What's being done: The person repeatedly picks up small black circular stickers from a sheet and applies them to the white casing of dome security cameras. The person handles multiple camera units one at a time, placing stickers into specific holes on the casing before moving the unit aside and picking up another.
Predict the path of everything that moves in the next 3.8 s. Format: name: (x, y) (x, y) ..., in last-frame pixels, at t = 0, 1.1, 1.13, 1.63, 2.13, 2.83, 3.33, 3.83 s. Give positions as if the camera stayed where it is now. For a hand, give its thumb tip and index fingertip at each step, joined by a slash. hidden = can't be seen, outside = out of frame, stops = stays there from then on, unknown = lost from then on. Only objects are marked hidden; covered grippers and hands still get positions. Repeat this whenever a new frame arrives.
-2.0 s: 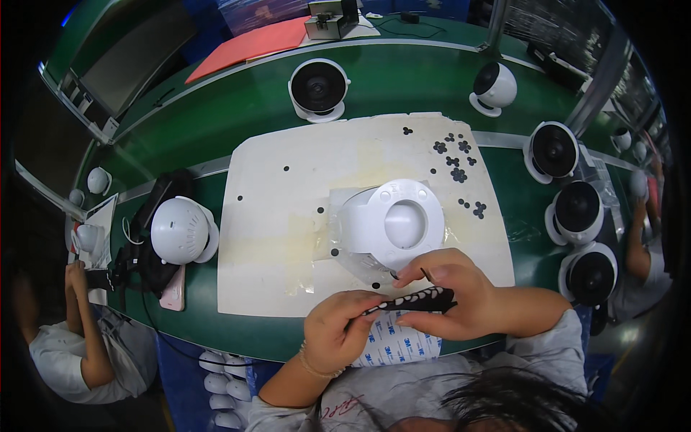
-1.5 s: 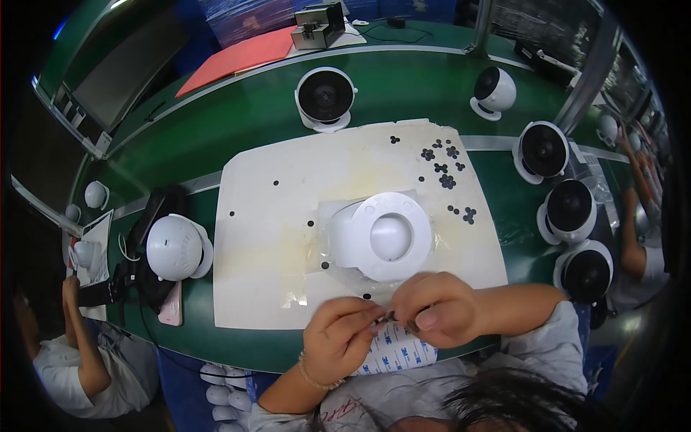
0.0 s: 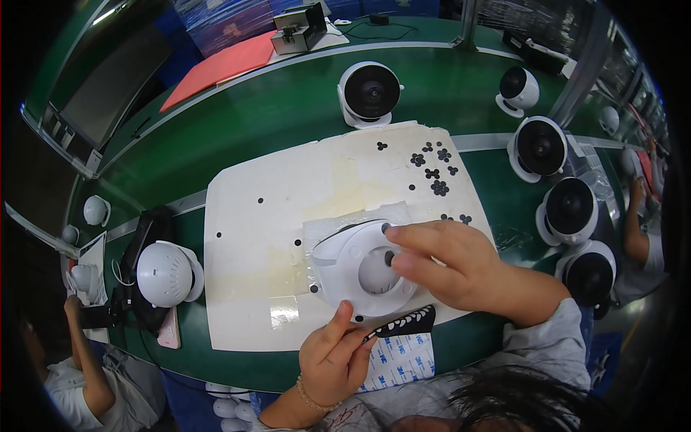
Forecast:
white dome camera: (365, 267) (366, 267) (365, 268) (352, 271) (351, 274) (345, 275) (360, 277) (367, 276)
black sticker strip: (403, 323) (406, 324) (405, 324) (403, 324) (402, 324) (392, 329) (390, 337) (379, 344)
black round sticker: (387, 228) (398, 238) stops
black round sticker: (389, 258) (402, 257) (393, 262) (359, 254) stops
black round sticker: hidden hidden hidden (352, 196) (364, 265) (370, 304) stops
right hand: (414, 262)/(391, 249) (414, 256)/(395, 243) (415, 259)/(392, 249) (375, 255)/(356, 200) (394, 287)/(383, 274) (385, 304)/(384, 298) (395, 350)/(384, 316) (397, 348)/(391, 331)

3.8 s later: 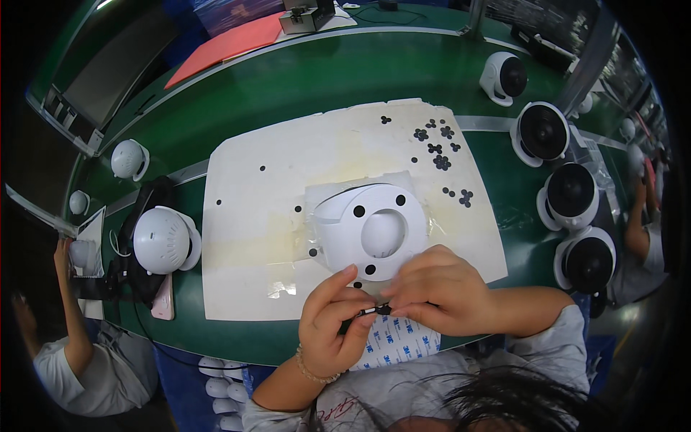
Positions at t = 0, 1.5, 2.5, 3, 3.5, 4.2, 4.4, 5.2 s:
white dome camera: (371, 230) (373, 217) (436, 59) (540, 80) stops
white dome camera: (540, 134) (540, 134) (540, 134) (540, 134) (481, 144) (370, 223) stops
black sticker strip: (380, 310) (410, 292) (402, 300) (405, 307) (405, 305) (373, 312) (386, 313) (376, 318)
left hand: (371, 311)/(364, 304) (374, 302)/(371, 294) (366, 301)/(365, 282) (381, 320)/(371, 303) (380, 320)/(368, 304) (371, 320)/(351, 304) (371, 325)/(351, 310) (375, 328)/(357, 311)
right hand: (399, 315)/(393, 295) (417, 257)/(419, 252) (440, 100)/(434, 90) (478, 159)/(500, 142) (500, 150)/(497, 135) (385, 332)/(370, 294) (388, 333)/(375, 292) (392, 325)/(374, 308)

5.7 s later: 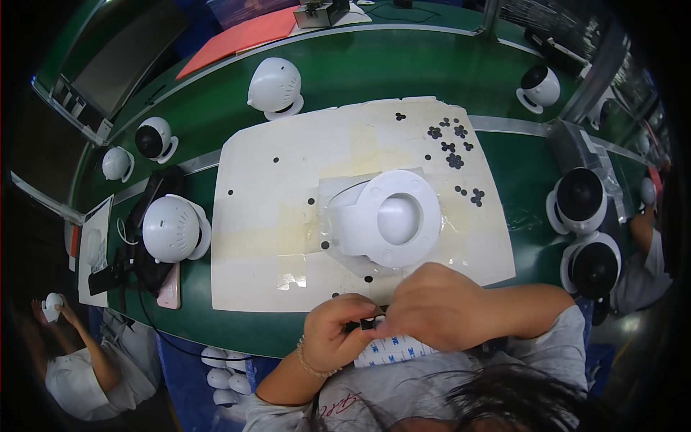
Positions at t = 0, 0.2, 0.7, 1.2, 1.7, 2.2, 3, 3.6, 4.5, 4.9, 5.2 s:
black sticker strip: (373, 322) (405, 312) (397, 309) (407, 301) (408, 300) (409, 299) (406, 297) (403, 300) (390, 298) (410, 295) (410, 293)
black round sticker: hidden hidden hidden (421, 155) (414, 154) (399, 195) (380, 201) stops
black round sticker: hidden hidden hidden (450, 150) (435, 136) (407, 129) (393, 210) (395, 264) (386, 264) stops
left hand: (382, 329)/(366, 310) (372, 325)/(355, 311) (384, 319)/(379, 302) (383, 306)/(381, 295) unknown
right hand: (401, 330)/(377, 319) (416, 319)/(401, 276) (406, 312)/(392, 284) (434, 221)/(440, 152) (431, 202)/(430, 137) (410, 200)/(412, 127) (416, 241)/(407, 229) (404, 266)/(404, 257) (423, 301)/(418, 288) (439, 263)/(438, 253) (433, 252)/(433, 243)

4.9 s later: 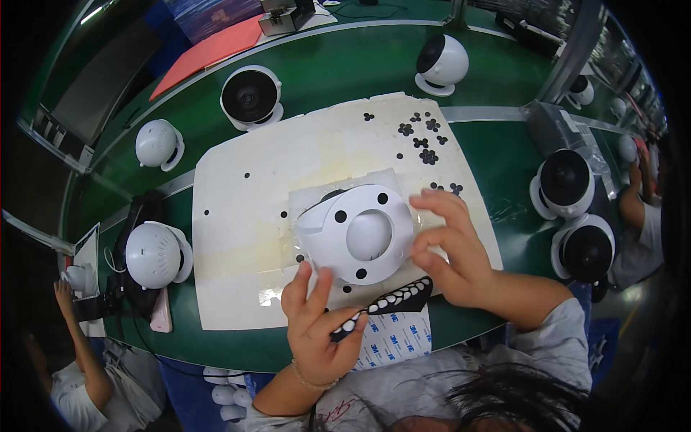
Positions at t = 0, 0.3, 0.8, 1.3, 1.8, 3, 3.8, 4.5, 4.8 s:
white dome camera: (355, 233) (356, 231) (354, 233) (373, 61) (492, 63) stops
white dome camera: (442, 64) (442, 64) (442, 64) (442, 64) (491, 62) (351, 228) stops
black sticker strip: (389, 302) (389, 301) (387, 301) (378, 306) (374, 301) (378, 311) (353, 325) (369, 313) (381, 309)
left hand: (361, 315)/(353, 306) (364, 314)/(359, 306) (363, 313)/(358, 305) (357, 314)/(349, 300) (354, 314)/(347, 304) (357, 316)/(344, 307) (362, 321)/(350, 324) (353, 320)/(338, 317) (358, 316)/(347, 310)
right hand: (415, 269)/(413, 258) (408, 257)/(407, 249) (412, 260)/(410, 237) (402, 104)/(395, 92) (462, 81)/(470, 77) (394, 312)/(383, 277) (384, 326)/(357, 314) (391, 321)/(380, 301) (390, 314)/(376, 293)

